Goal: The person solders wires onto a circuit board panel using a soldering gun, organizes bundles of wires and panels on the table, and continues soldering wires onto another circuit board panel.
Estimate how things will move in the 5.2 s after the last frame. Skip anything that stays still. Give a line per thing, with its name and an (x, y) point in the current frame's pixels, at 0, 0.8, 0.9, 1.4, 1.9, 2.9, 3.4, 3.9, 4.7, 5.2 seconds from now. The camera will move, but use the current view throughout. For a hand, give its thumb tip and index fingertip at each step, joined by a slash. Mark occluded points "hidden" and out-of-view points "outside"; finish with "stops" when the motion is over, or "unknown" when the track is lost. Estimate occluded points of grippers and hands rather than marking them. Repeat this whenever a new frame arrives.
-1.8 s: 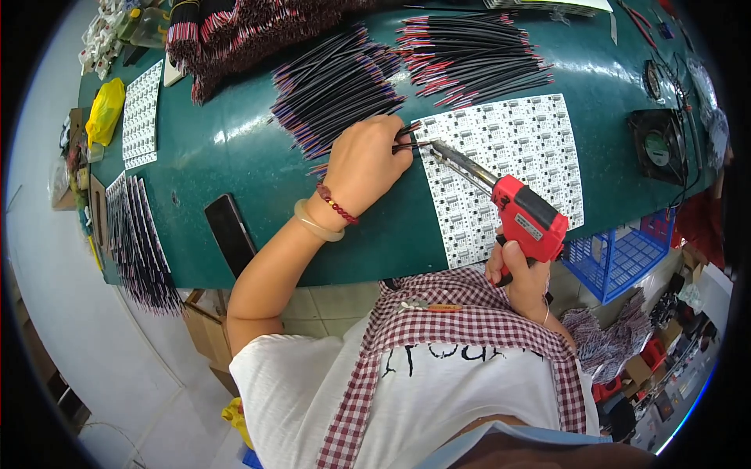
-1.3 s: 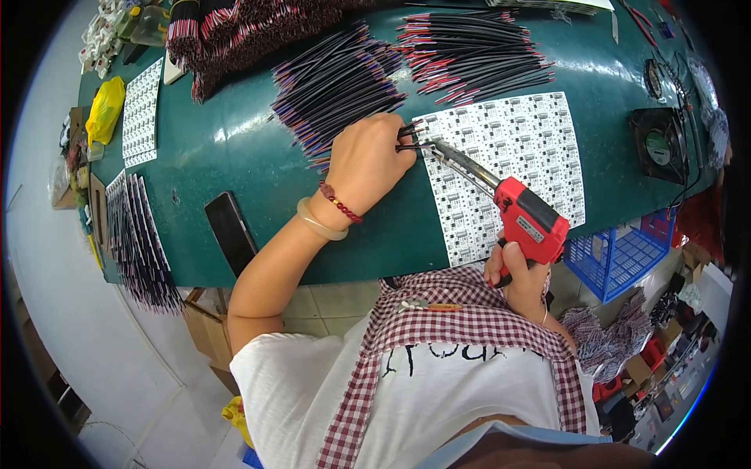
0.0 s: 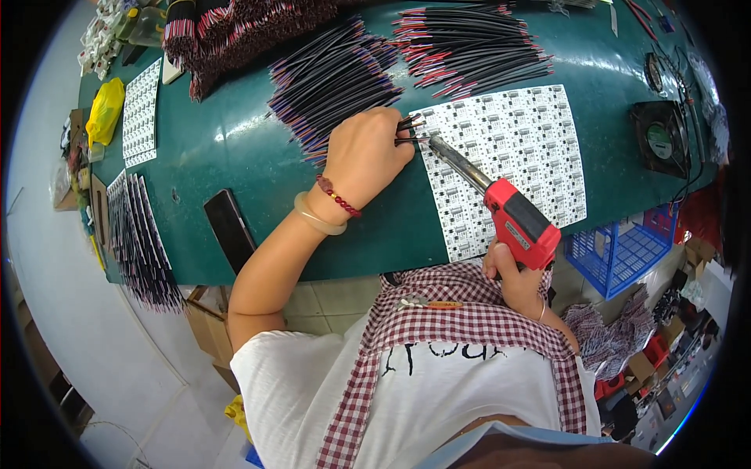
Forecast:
red soldering gun: (518, 220) (549, 233) (550, 232) (531, 235) (523, 238) (528, 241) (525, 242) (546, 240) (535, 247) (528, 252)
small bunch of black wires: (406, 124) (381, 117) (377, 122) (409, 150) (407, 149) (410, 148) (414, 151) (415, 153) (410, 173) (410, 172)
black wire: (405, 141) (362, 150) stops
left hand: (399, 140)/(392, 138) (380, 118)/(378, 113) (383, 131)/(381, 122) (411, 160)/(398, 157) (409, 158)/(396, 156) (410, 153)/(396, 151) (406, 160)/(397, 153) (409, 161)/(399, 153) (412, 182)/(404, 175) (411, 179)/(403, 174)
right hand: (495, 243)/(490, 253) (528, 259)/(520, 220) (529, 259)/(521, 219) (507, 257)/(504, 259) (496, 265)/(494, 254) (502, 262)/(498, 269) (500, 264)/(495, 269) (526, 265)/(514, 234) (513, 269)/(507, 264) (504, 275)/(500, 278)

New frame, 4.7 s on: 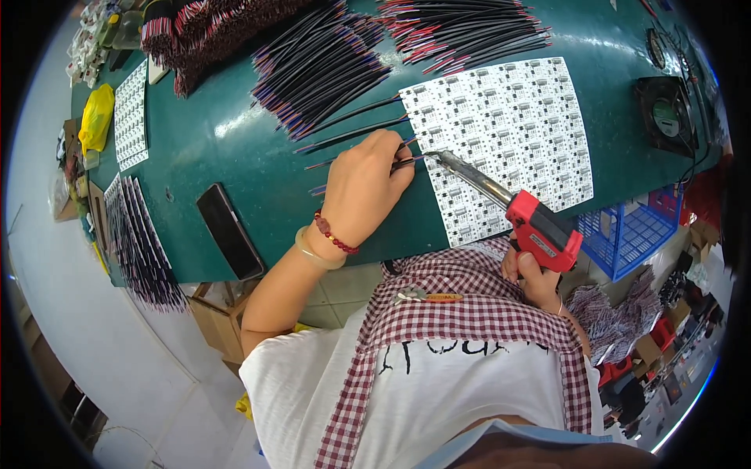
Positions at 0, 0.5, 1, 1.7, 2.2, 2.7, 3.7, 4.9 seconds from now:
right hand: (518, 253)/(510, 247) (508, 260)/(505, 263) (512, 262)/(507, 266) (514, 261)/(510, 230) (526, 254)/(515, 231) (523, 256)/(512, 238) (516, 259)/(510, 262) (522, 260)/(513, 240)

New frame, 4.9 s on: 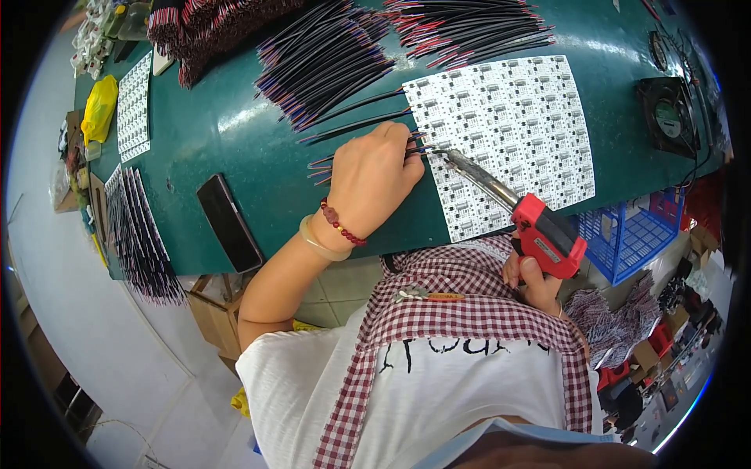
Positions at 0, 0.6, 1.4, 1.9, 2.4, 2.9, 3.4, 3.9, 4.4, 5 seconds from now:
red soldering gun: (546, 234) (577, 242) (550, 241) (547, 242) (553, 248) (548, 244) (552, 246) (549, 245) (546, 246) (551, 251)
small bunch of black wires: (413, 145) (407, 137) (411, 171) (411, 168) (414, 167) (414, 166) (415, 165) (416, 165) (417, 167) hidden
left hand: (409, 154)/(399, 149) (396, 152)/(397, 143) (418, 174)/(407, 167) stops
right hand: (523, 257)/(514, 237) (556, 269)/(541, 230) (530, 267)/(521, 236) (524, 267)/(518, 239) (530, 273)/(522, 238) (527, 270)/(520, 240) (529, 269)/(523, 239) (529, 270)/(522, 240) stops

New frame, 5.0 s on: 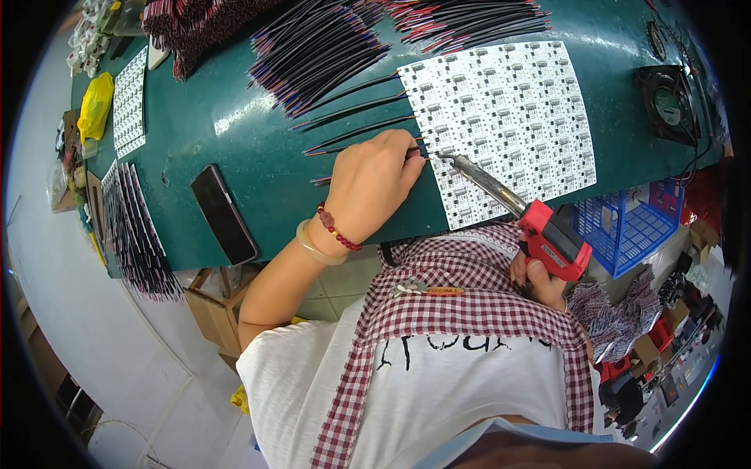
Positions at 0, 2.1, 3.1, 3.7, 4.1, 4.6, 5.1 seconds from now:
red soldering gun: (553, 239) (557, 248) (565, 251) (550, 247) (627, 241) (644, 244) (560, 233)
right hand: (530, 265)/(521, 231) (539, 273)/(527, 249) (544, 275)/(531, 240) (528, 272)/(523, 243) (611, 265)/(596, 222) (629, 275)/(614, 228) (547, 260)/(530, 242)

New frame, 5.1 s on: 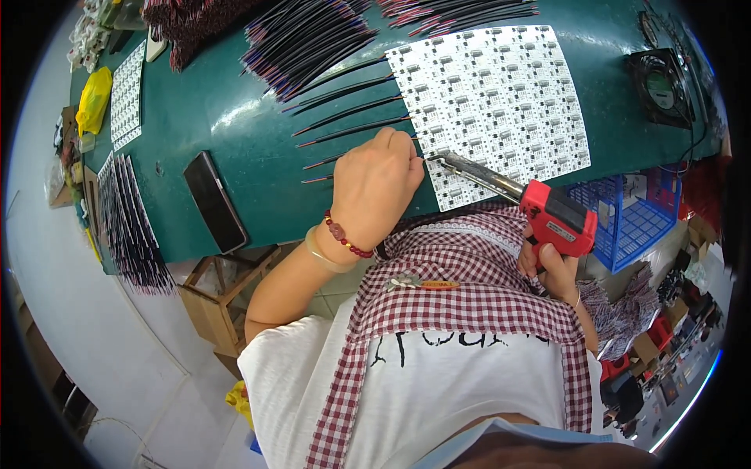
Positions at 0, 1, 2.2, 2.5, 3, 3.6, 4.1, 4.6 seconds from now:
red soldering gun: (555, 217) (587, 212) (618, 202) (619, 205) (612, 214) (581, 224) (595, 232) (553, 229)
black wire: (322, 178) (370, 174) stops
black wire: hidden hidden hidden hidden hidden (346, 71) (379, 100) (403, 176)
left hand: (411, 159)/(403, 159) (401, 158)/(396, 154) (321, 27)/(310, 25) (312, 22)/(311, 12) (331, 11)/(334, 1) (354, 74)/(352, 63) (386, 104)/(386, 95) (409, 177)/(396, 174)
right hand: (543, 245)/(525, 228) (576, 239)/(549, 208) (609, 226)/(585, 191) (609, 231)/(584, 195) (602, 238)/(576, 203) (576, 256)/(546, 224) (592, 264)/(562, 225) (545, 257)/(523, 229)

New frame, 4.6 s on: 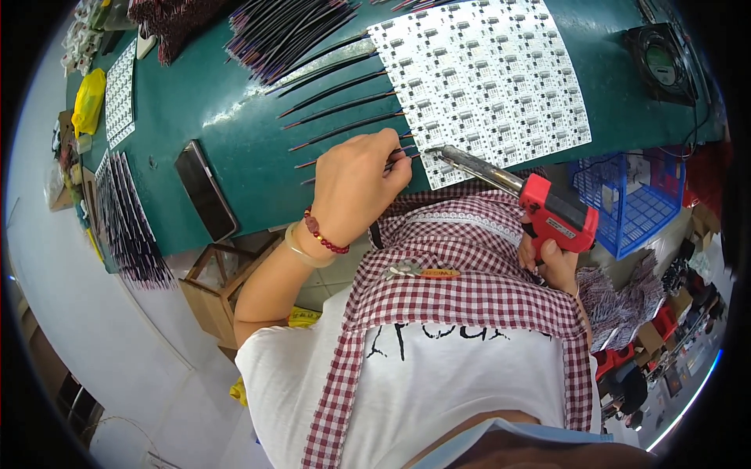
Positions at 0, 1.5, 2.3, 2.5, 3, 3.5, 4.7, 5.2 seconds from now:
red soldering gun: (556, 212) (549, 231) (563, 234) (573, 232) (569, 236) (549, 238) stops
black wire: (397, 158) (403, 159) (412, 155) (411, 155) (320, 187) stops
black wire: (401, 149) (407, 145) (413, 144) (414, 144) (415, 178) (421, 173) hidden (421, 171)
left hand: (402, 159)/(388, 156) (402, 157)/(392, 154) (402, 157)/(393, 154) (400, 158)/(391, 157) (406, 182)/(402, 176) (409, 177)/(401, 176) unknown
right hand: (548, 242)/(525, 212) (528, 260)/(518, 236) (539, 265)/(523, 237) (554, 264)/(537, 218) (553, 266)/(537, 252) (529, 267)/(520, 255) (535, 270)/(523, 262) (528, 271)/(521, 261)

